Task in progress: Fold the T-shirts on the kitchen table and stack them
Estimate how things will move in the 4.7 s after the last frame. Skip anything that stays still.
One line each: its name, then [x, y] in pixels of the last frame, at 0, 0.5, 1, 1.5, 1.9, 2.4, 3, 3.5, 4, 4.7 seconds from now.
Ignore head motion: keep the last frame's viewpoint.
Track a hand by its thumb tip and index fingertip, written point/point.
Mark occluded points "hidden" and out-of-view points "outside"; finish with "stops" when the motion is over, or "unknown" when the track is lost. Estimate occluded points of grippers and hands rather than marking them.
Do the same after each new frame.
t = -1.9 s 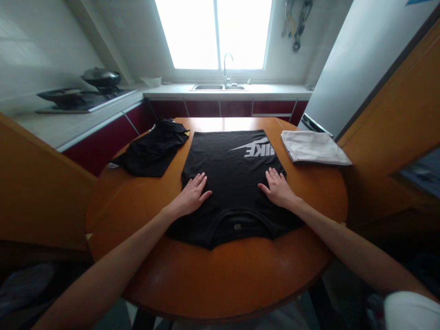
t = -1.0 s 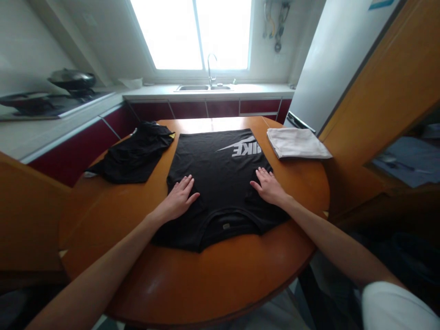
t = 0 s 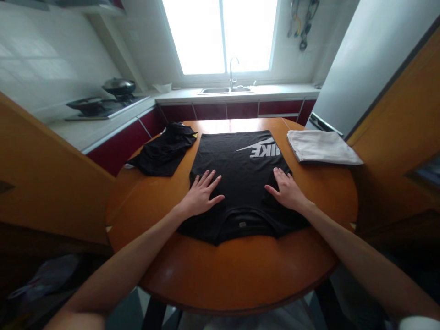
black Nike T-shirt: [239, 183] [239, 183] [239, 183] [239, 183] [240, 184] [241, 185] [235, 206] [235, 184] [235, 172] [235, 170]
left hand: [223, 197]/[221, 177] [224, 199]/[229, 182] [212, 225]/[216, 220] [191, 237]/[197, 237] [171, 232]/[190, 223] [176, 235]/[186, 234] [161, 256]/[162, 264] [176, 188]/[178, 187] [189, 172]/[188, 172] [194, 170]/[194, 166]
right hand: [265, 187]/[271, 170] [271, 180]/[269, 169] [290, 204]/[285, 201] [298, 228]/[291, 225] [308, 225]/[296, 220] [308, 227]/[301, 227] [317, 248]/[314, 253] [291, 176]/[288, 175] [274, 160]/[273, 161] [272, 161]/[271, 160]

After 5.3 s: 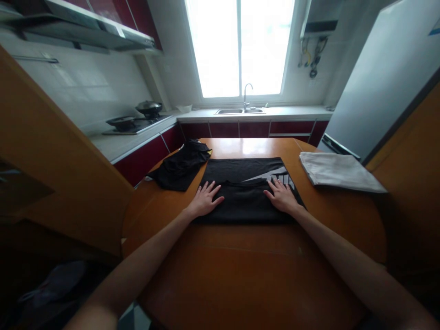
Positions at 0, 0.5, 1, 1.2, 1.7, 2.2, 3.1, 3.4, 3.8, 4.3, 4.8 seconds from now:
black Nike T-shirt: [246, 190] [246, 190] [246, 190] [246, 190] [246, 190] [246, 190] [246, 190] [247, 192] [248, 194] [246, 230] [244, 222]
left hand: [224, 198]/[221, 186] [238, 211]/[237, 193] [242, 215]/[245, 197] [242, 214]/[244, 197] [240, 208]/[242, 194] [225, 197]/[224, 187] [197, 219]/[198, 212] [191, 226]/[197, 219] [189, 223]/[194, 223] [161, 223]/[165, 225] [193, 197]/[193, 198]
right hand: [265, 190]/[269, 181] [249, 206]/[251, 192] [246, 209]/[245, 194] [256, 205]/[257, 191] [277, 202]/[278, 191] [277, 201]/[278, 189] [296, 212]/[297, 212] [308, 224]/[302, 215] [312, 222]/[306, 221] [343, 220]/[338, 220] [287, 189]/[287, 191]

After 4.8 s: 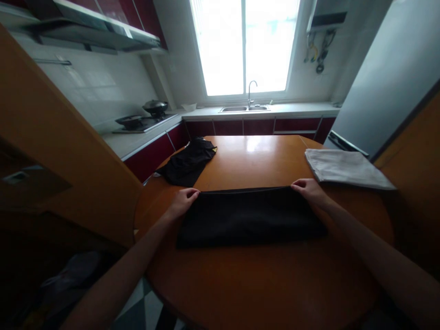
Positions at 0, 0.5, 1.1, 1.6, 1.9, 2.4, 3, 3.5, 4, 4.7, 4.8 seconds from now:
left hand: [199, 192]/[199, 193] [200, 189]/[200, 190] [242, 204]/[241, 191] [246, 209]/[245, 194] [246, 209]/[245, 194] unknown
right hand: [291, 185]/[291, 187] [288, 183]/[288, 184] [259, 203]/[262, 190] [254, 205]/[257, 191] [255, 204]/[257, 191] [282, 189]/[289, 180] [259, 205]/[261, 192] [259, 205]/[261, 192] [277, 190]/[284, 182] [262, 202]/[263, 190] [262, 202]/[263, 190]

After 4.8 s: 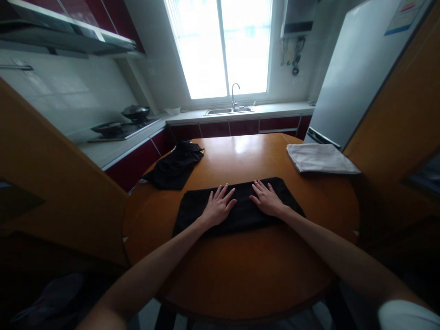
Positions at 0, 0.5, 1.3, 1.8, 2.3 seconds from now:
left hand: [235, 201]/[234, 189] [195, 192]/[191, 186] [191, 190]/[191, 189] [202, 186]/[200, 177] [235, 204]/[233, 191]

